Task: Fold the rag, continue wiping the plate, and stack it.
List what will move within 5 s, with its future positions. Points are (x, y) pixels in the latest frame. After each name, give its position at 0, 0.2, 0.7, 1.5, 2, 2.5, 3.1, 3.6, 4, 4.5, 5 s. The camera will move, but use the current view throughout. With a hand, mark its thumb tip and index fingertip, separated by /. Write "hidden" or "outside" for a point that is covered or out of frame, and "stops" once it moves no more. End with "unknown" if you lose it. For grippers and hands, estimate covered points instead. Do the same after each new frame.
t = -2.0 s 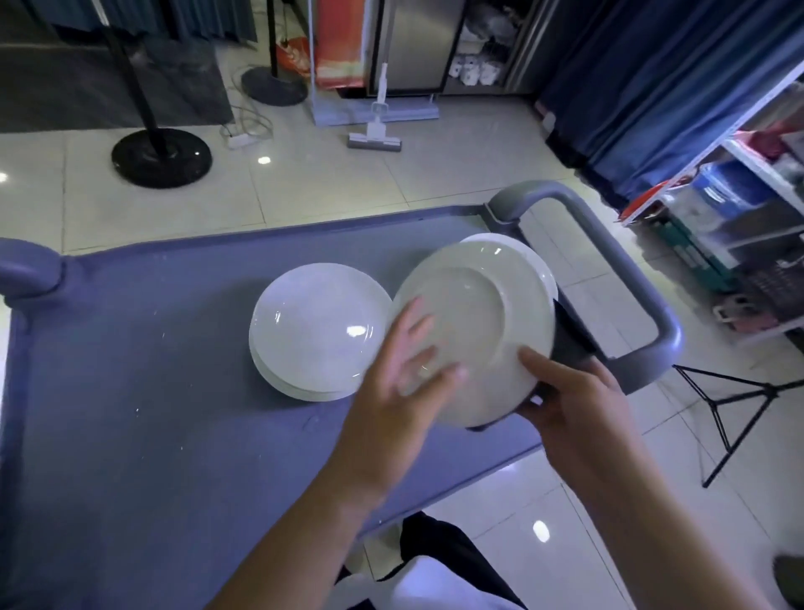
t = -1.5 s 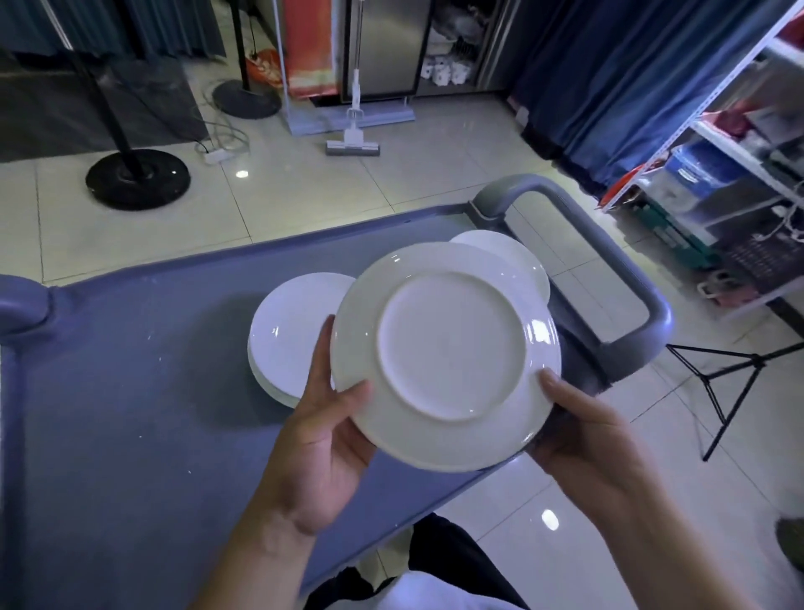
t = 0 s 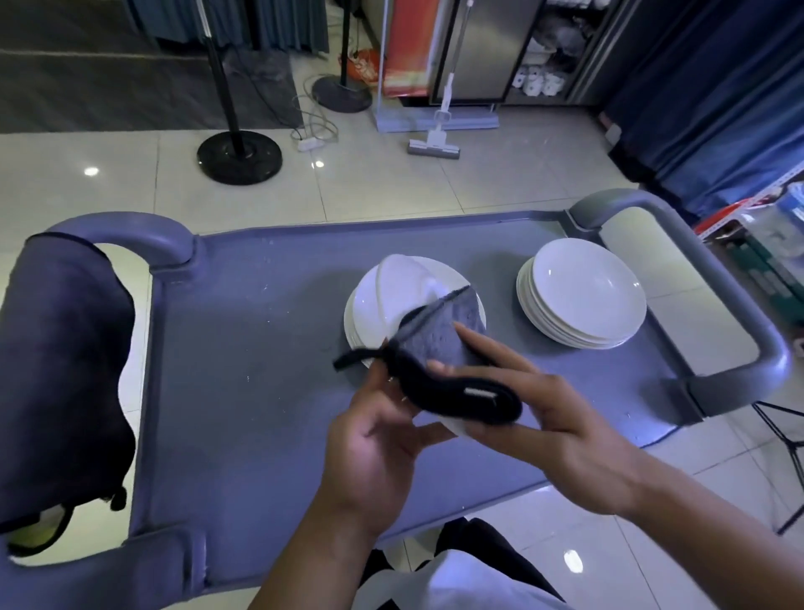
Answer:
white round plate: (421, 330) (453, 329) (462, 364) (465, 404) (444, 365) (413, 325) (427, 368) (420, 341) (437, 339) (509, 303) (546, 290)
dark gray folded rag: (442, 356) (493, 378) (544, 414) (437, 297) (530, 331) (527, 378) (464, 353) (578, 429) (520, 369) (580, 361) (573, 396)
left hand: (435, 409)/(444, 338) (406, 360)/(457, 338) (442, 375)/(445, 340) (406, 406)/(428, 372) (373, 366)/(391, 335) (405, 347)/(400, 310) (412, 408)/(424, 363) (375, 393)/(382, 336) (433, 368)/(430, 314) (527, 283)/(544, 268) (535, 346)/(515, 266)
right hand: (468, 428)/(436, 369) (528, 463)/(482, 414) (570, 490)/(532, 458) (447, 334)/(430, 291) (525, 370)/(528, 312) (538, 400)/(497, 389) (435, 397)/(441, 349) (605, 412)/(573, 398) (458, 460)/(497, 359) (557, 347)/(567, 299) (581, 354)/(560, 338)

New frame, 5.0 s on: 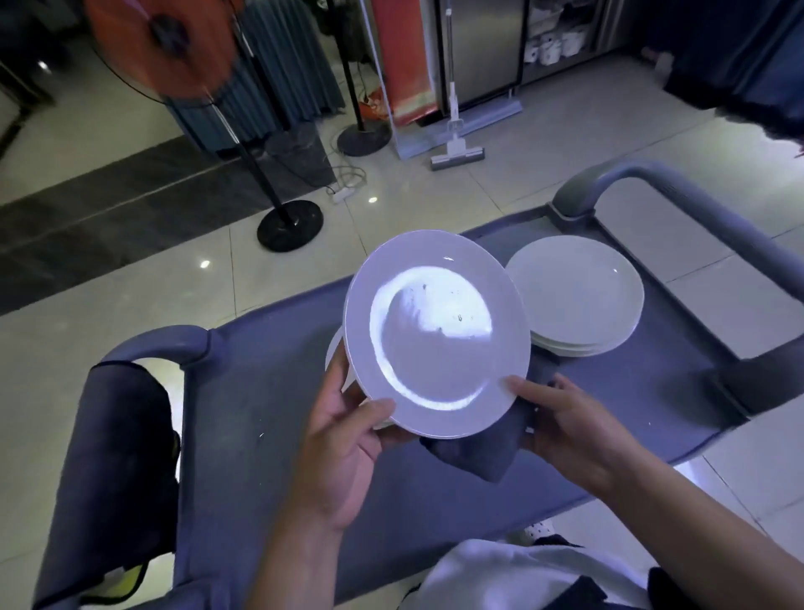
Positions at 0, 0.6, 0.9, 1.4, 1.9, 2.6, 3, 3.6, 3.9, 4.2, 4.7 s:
white round plate: (437, 333) (464, 342) (419, 364) (429, 378) (411, 397) (397, 395) (376, 394) (450, 385) (518, 366) (571, 332) (578, 282)
dark gray folded rag: (492, 434) (460, 268) (438, 372) (479, 298) (407, 460) (506, 467) (539, 453) (530, 472) stops
left hand: (396, 404)/(379, 327) (443, 407)/(426, 341) (416, 432)/(390, 364) (417, 461)/(386, 389) (354, 488)/(383, 427) (368, 442)/(353, 394) (354, 438)/(340, 392) (399, 420)/(405, 376) (468, 390)/(474, 353) (513, 363)/(529, 332) (522, 318)/(525, 285)
right hand: (504, 385)/(493, 367) (468, 319)/(432, 273) (452, 404)/(428, 394) (472, 278)/(459, 286) (382, 459)/(385, 460) (499, 479)/(481, 479) (515, 520)/(500, 465) (558, 362)/(543, 365) (619, 339)/(600, 354) (656, 306)/(643, 316) (640, 280)/(645, 247)

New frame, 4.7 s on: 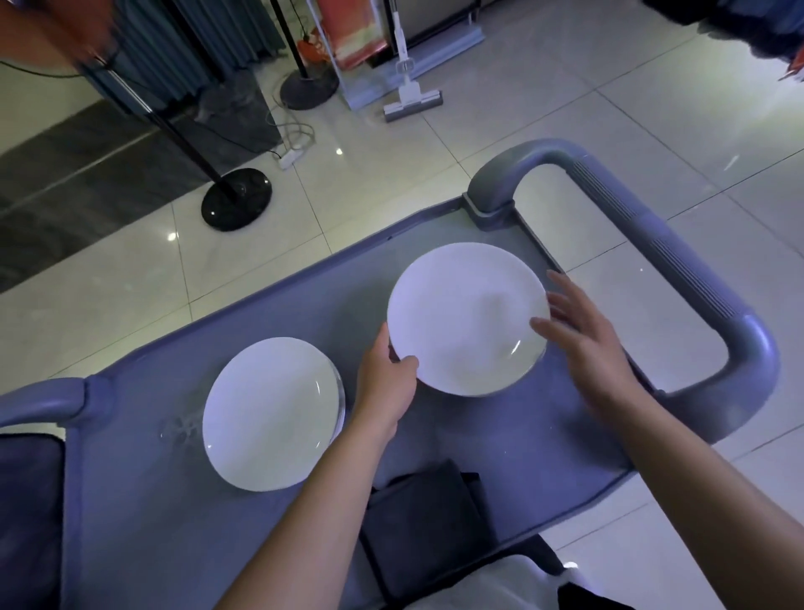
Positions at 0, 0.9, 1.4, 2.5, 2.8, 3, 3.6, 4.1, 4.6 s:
white round plate: (271, 413) (271, 413) (271, 413) (205, 422) (213, 476) (217, 487) (211, 508) (250, 482) (246, 470)
left hand: (409, 361)/(413, 319) (194, 468)/(175, 443) (250, 491)/(214, 452) (177, 509)/(172, 509) (64, 597)/(119, 500) outside/(115, 523) (162, 582)/(145, 543) (198, 552)/(190, 516) (195, 542)/(178, 508)
right hand: (529, 322)/(543, 271) (341, 453)/(349, 401) (328, 417)/(330, 413) (231, 438)/(214, 399) (258, 442)/(229, 405) (267, 427)/(234, 399) (446, 492)/(436, 472) (462, 480)/(445, 459) (435, 495)/(421, 449)

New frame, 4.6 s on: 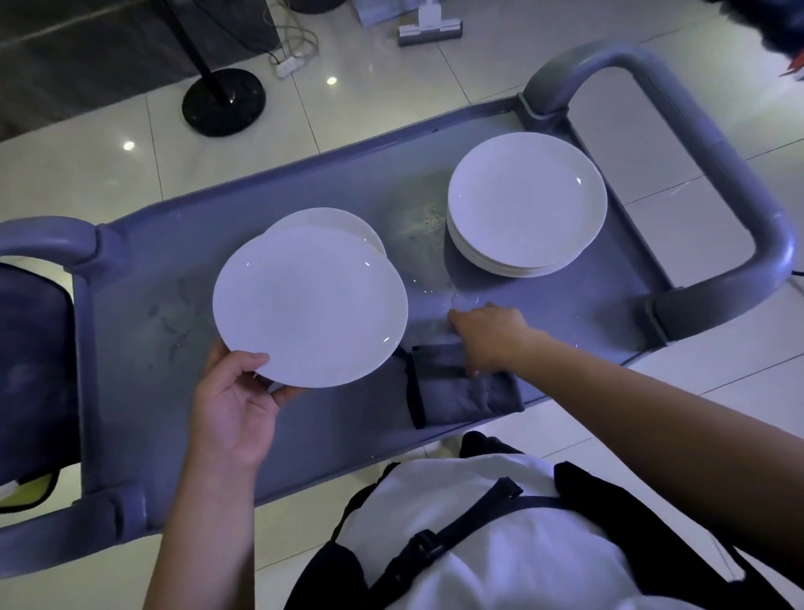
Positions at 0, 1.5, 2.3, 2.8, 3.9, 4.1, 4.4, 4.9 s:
white round plate: (310, 306) (322, 323) (223, 262) (249, 239) (211, 215) (263, 140) (392, 87) (496, 43)
dark gray folded rag: (465, 382) (271, 279) (242, 379) (287, 83) (332, 281) (452, 243) outside outside
left hand: (266, 357)/(258, 318) (286, 390)/(279, 294) (177, 352)/(157, 278) (189, 327)/(183, 248) (208, 327)/(148, 243) (251, 262)/(189, 162) (364, 203)/(337, 97) (485, 143)/outside
right hand: (472, 361)/(459, 325) (307, 241)/(283, 217) (272, 360)/(244, 363) (345, 94)/(317, 58) (359, 342)/(306, 310) (460, 215)/(429, 210) (652, 23)/(623, 55) (476, 2)/outside

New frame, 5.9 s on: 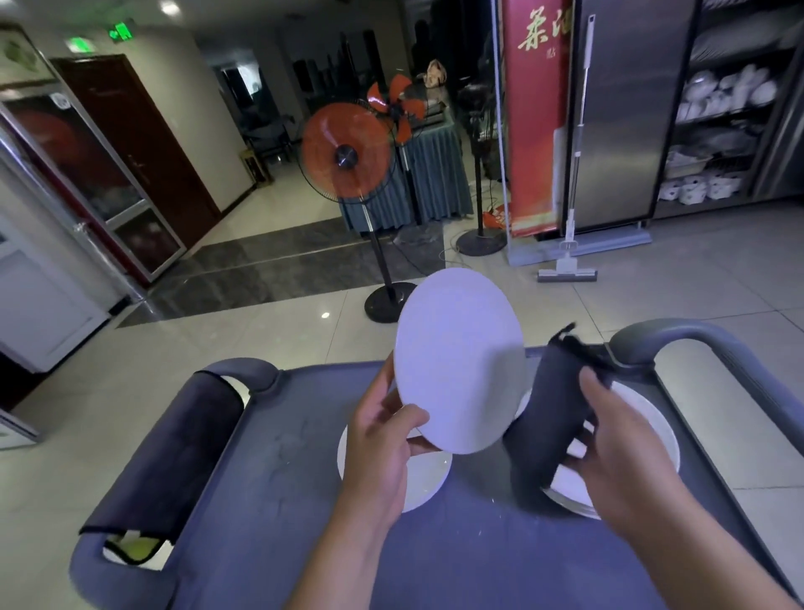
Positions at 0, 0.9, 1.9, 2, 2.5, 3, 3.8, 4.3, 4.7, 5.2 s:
white round plate: (460, 360) (440, 342) (461, 409) (456, 410) (456, 393) (440, 369) (402, 405) (336, 417) (301, 430) (282, 474)
dark gray folded rag: (554, 413) (442, 369) (573, 405) (569, 403) (489, 342) (443, 415) (560, 483) (358, 375) (388, 442) (294, 391)
left hand: (426, 418)/(427, 350) (426, 386)/(445, 347) (433, 456)/(433, 410) (431, 461)/(434, 415) (467, 454)/(475, 424) (413, 440)/(443, 401) (354, 420)/(366, 397) (304, 434)/(326, 402) (275, 431)/(294, 414) (246, 458)/(270, 439)
right hand: (574, 369)/(547, 371) (453, 417)/(426, 404) (560, 391)/(549, 394) (574, 377)/(560, 376) (478, 347)/(476, 374) (458, 478)/(428, 423) (574, 442)/(552, 440) (342, 426)/(325, 375) (393, 426)/(384, 424) (307, 426)/(290, 410)

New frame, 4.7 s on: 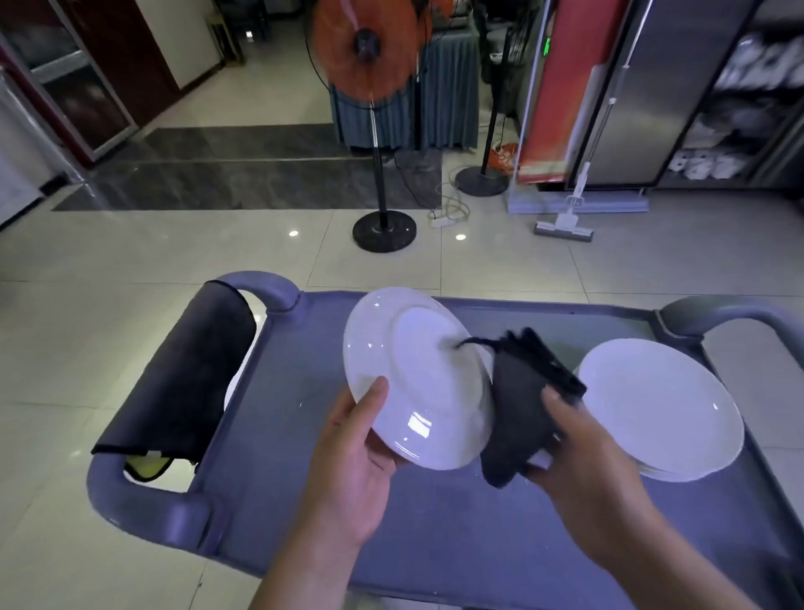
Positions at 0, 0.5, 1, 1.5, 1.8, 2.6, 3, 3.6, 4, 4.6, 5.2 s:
white round plate: (418, 377) (419, 430) (336, 378) (289, 382) (292, 414) (362, 420) (343, 429) (316, 440) (302, 415) (349, 425) (374, 429)
dark gray folded rag: (525, 402) (424, 333) (373, 393) (422, 473) (321, 434) (406, 542) (500, 472) (293, 429) (395, 540) (313, 469) (473, 547)
left hand: (395, 377)/(399, 356) (367, 406)/(392, 386) (296, 377)/(328, 357) (264, 378)/(283, 359) (279, 400)/(311, 393) (272, 436)/(294, 360) (292, 476)/(309, 387) (274, 495)/(298, 399) (256, 483)/(268, 389) (308, 490)/(326, 400) (339, 437)/(341, 389)
right hand: (537, 385)/(515, 380) (444, 376)/(417, 354) (353, 437)/(355, 388) (446, 443)/(434, 434) (293, 499)/(305, 418) (419, 490)/(428, 461) (516, 454)/(507, 441) (290, 470)/(268, 453) (408, 531)/(384, 515) (310, 465)/(301, 462) (493, 539)/(475, 519)

